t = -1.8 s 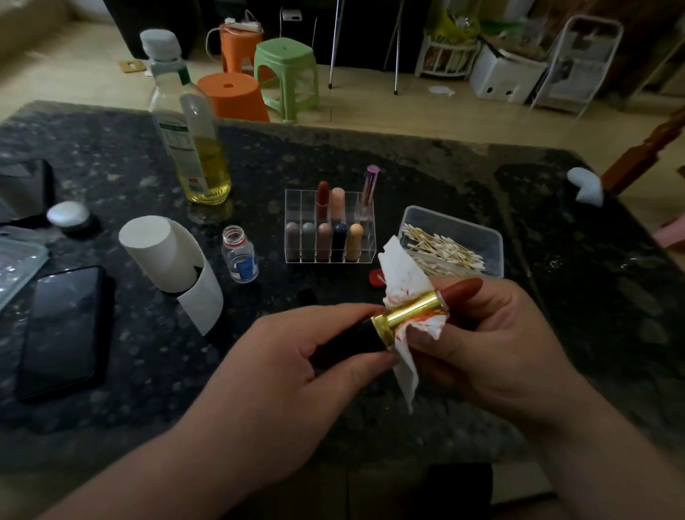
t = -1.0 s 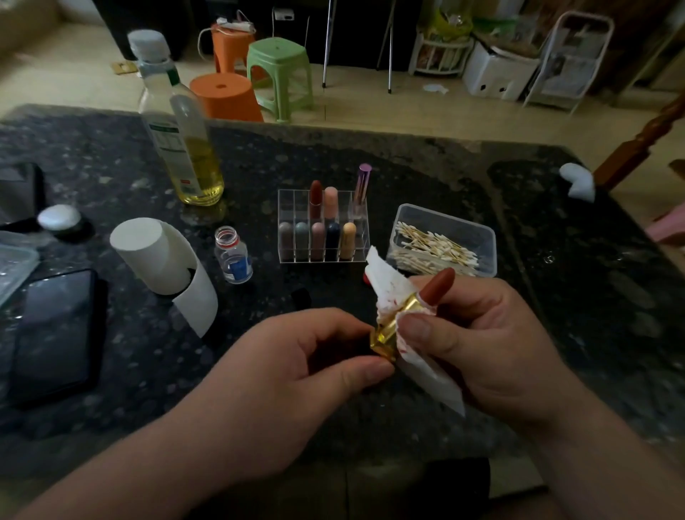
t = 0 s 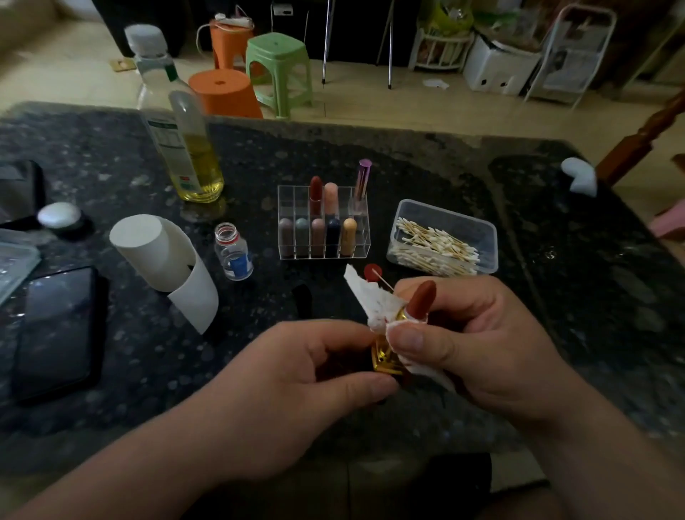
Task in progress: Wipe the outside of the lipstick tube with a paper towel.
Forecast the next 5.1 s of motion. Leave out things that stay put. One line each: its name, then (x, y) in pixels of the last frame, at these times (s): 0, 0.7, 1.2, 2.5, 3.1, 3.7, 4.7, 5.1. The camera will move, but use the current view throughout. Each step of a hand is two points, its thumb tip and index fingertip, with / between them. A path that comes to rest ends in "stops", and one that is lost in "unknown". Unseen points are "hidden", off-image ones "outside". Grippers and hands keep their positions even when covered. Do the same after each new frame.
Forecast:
black and gold lipstick tube: (396, 343) (392, 344) (394, 352) (394, 346) (397, 345) (395, 334) (338, 315) (307, 272)
stained white paper towel: (394, 319) (393, 318) (391, 320) (403, 318) (406, 315) (411, 313) (367, 334) (328, 367)
left hand: (395, 383)/(422, 345) (390, 395)/(409, 351) (389, 389)/(425, 350) (391, 383)/(407, 336) (399, 385)/(403, 325) (381, 365)/(392, 309) (322, 356)/(334, 339) (297, 317)/(315, 289)
right hand: (393, 327)/(393, 343) (392, 337)/(395, 345) (395, 337)/(401, 346) (388, 331)/(388, 335) (392, 339)/(391, 335) (405, 314)/(392, 312) (360, 335)/(354, 329) (348, 334)/(331, 336)

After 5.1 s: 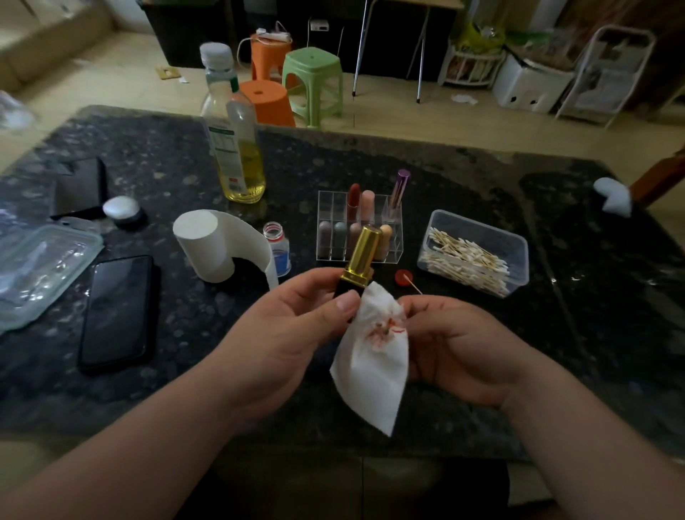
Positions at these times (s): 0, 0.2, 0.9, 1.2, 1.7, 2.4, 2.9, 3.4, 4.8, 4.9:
black and gold lipstick tube: (359, 268) (346, 285) (298, 307) (287, 305) (313, 284) (386, 318) (373, 315) (361, 316) (357, 287) (368, 279)
black square lipstick cap: (342, 296) (343, 296) (344, 297) (337, 295) (381, 266) (438, 313) (419, 310) (405, 318) (376, 259) (381, 244)
stained white paper towel: (372, 356) (346, 372) (279, 395) (266, 384) (296, 370) (362, 382) (366, 374) (365, 383) (343, 361) (338, 345)
left hand: (349, 307)/(363, 284) (338, 319)/(350, 297) (292, 331)/(298, 314) (287, 327)/(288, 310) (303, 295)/(317, 303) (379, 341)/(388, 322) (378, 339)/(388, 309) (384, 326)/(392, 315) (371, 305)/(370, 303) (366, 287)/(358, 290)
right hand: (392, 327)/(375, 328) (358, 340)/(345, 341) (316, 312)/(339, 280) (316, 298)/(322, 294) (381, 266)/(370, 269) (437, 318)/(408, 302) (414, 313)/(412, 301) (409, 304)/(409, 309) (361, 279)/(368, 238) (366, 263)/(373, 221)

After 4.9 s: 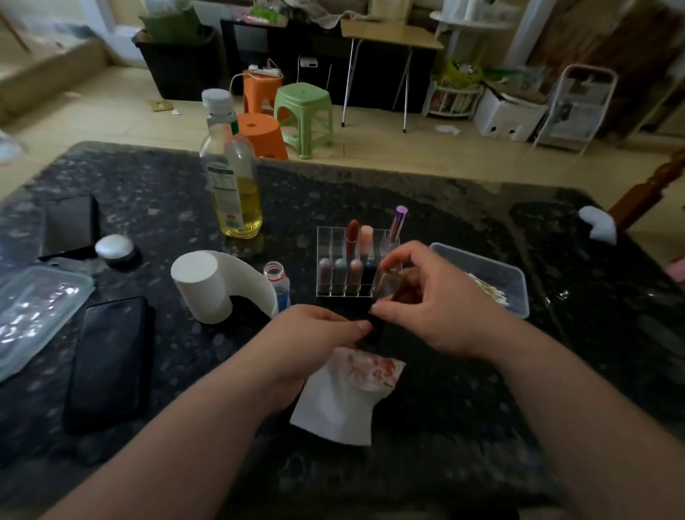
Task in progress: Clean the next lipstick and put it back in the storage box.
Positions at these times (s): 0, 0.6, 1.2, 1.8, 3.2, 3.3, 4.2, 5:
black and gold lipstick tube: (374, 322) (385, 229) (378, 240) hidden (387, 242) stops
black square lipstick cap: (386, 286) (388, 206) (381, 221) hidden (390, 220) stops
stained white paper towel: (346, 393) (337, 345) (345, 341) (340, 344) (392, 443) (388, 432) (341, 416) (307, 436)
red lipstick tube: (351, 248) (351, 248) (351, 248) (351, 239) (388, 368) (387, 366) (348, 340) (349, 340)
red lipstick cap: (353, 229) (353, 229) (353, 229) (353, 217) (420, 360) (417, 358) (447, 317) (446, 310)
left hand: (373, 330)/(364, 333) (336, 264)/(340, 294) (323, 251)/(345, 290) (326, 243)/(347, 289) (417, 378)/(418, 391) (416, 376)/(415, 385) (364, 347)/(359, 339) (334, 362)/(312, 341)
right hand: (372, 306)/(378, 264) (383, 221)/(374, 192) (383, 223)/(369, 198) (349, 225)/(329, 194) (413, 336)/(418, 357) (410, 334)/(415, 351) (446, 301)/(446, 306) (446, 290)/(448, 297)

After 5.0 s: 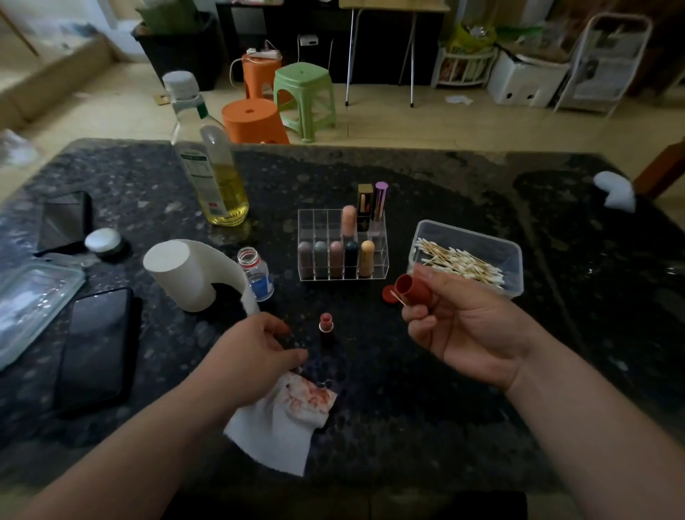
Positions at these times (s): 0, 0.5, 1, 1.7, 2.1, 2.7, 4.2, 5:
stained white paper towel: (281, 420) (321, 407) (349, 423) (376, 385) (401, 352) (399, 352) (414, 332) (412, 340)
red lipstick cap: (414, 291) (359, 331) (383, 303) (318, 260) (349, 280) (370, 321) (354, 330) (358, 324)
left hand: (309, 347)/(290, 326) (340, 297)/(335, 293) (396, 327)/(396, 294) (341, 247)/(332, 243) (376, 282)/(363, 272) (391, 338)/(395, 318) (363, 299)/(352, 361) (376, 335)/(366, 326)
right hand: (408, 269)/(408, 277) (353, 314)/(344, 322) (383, 290)/(354, 292) (360, 363)/(341, 353) (410, 308)/(397, 309) (397, 309)/(396, 304) (382, 351)/(379, 295) (381, 349)/(385, 282)

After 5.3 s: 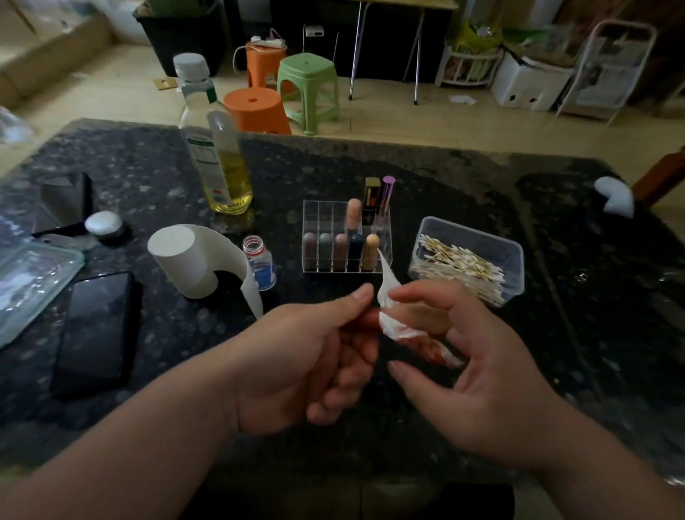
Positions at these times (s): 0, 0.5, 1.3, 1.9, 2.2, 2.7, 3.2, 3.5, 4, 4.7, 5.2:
stained white paper towel: (412, 330) (411, 341) (417, 348) (427, 319) (426, 359) (433, 317) (433, 338) (416, 326) (416, 345) (419, 367) (374, 405)
red lipstick cap: (366, 321) (369, 313) (370, 314) (382, 312) (382, 322) (394, 319) (391, 317) (374, 333) (359, 307) (385, 307) (373, 350)
left hand: (372, 285)/(374, 357) (385, 328)/(393, 321) (381, 327)/(386, 315) (358, 249)/(364, 325) (413, 324)/(402, 383) (372, 250)/(366, 332) (402, 313)/(399, 340) (388, 295)/(396, 368) (387, 324)/(385, 304) (402, 325)/(402, 314) (385, 353)/(394, 346)
right hand: (386, 365)/(388, 286) (403, 327)/(389, 284) (438, 340)/(403, 295) (420, 344)/(413, 306) (439, 330)/(410, 305) (436, 337)/(427, 311) (404, 332)/(410, 300) (399, 344)/(405, 322) (426, 319)/(423, 283) (423, 320)/(433, 305) (427, 314)/(431, 305)

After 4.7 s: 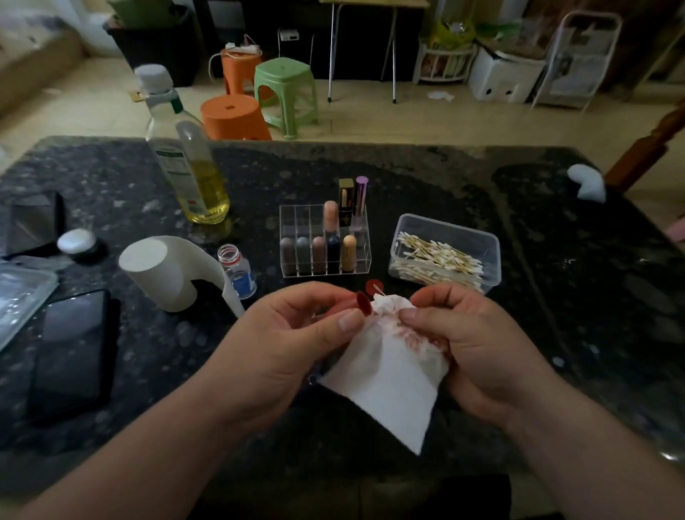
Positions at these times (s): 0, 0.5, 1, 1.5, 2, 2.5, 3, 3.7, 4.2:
stained white paper towel: (391, 365) (351, 405) (336, 434) (307, 432) (304, 426) (301, 413) (299, 374) (312, 393) (310, 373)
red lipstick cap: (350, 307) (348, 350) (346, 381) (322, 366) (319, 364) (309, 345) (292, 307) (312, 324) (298, 300)
wooden cotton swab: (380, 291) (380, 291) (372, 293) (365, 285) (370, 288) (367, 288) (351, 266) (385, 278) (349, 245)
left hand: (367, 324)/(368, 313) (360, 353)/(369, 345) (359, 391)/(365, 369) (336, 363)/(343, 356) (330, 371)/(337, 351) (320, 346)/(325, 339) (300, 308)/(313, 318) (324, 300)/(319, 342) (303, 294)/(319, 313)
right hand: (396, 317)/(405, 301) (405, 310)/(409, 301) (394, 300)/(395, 306) (390, 280)/(390, 301) (393, 286)/(388, 288) (389, 279)/(386, 291) (392, 260)/(387, 269) (399, 268)/(397, 291) (383, 243)/(383, 258)

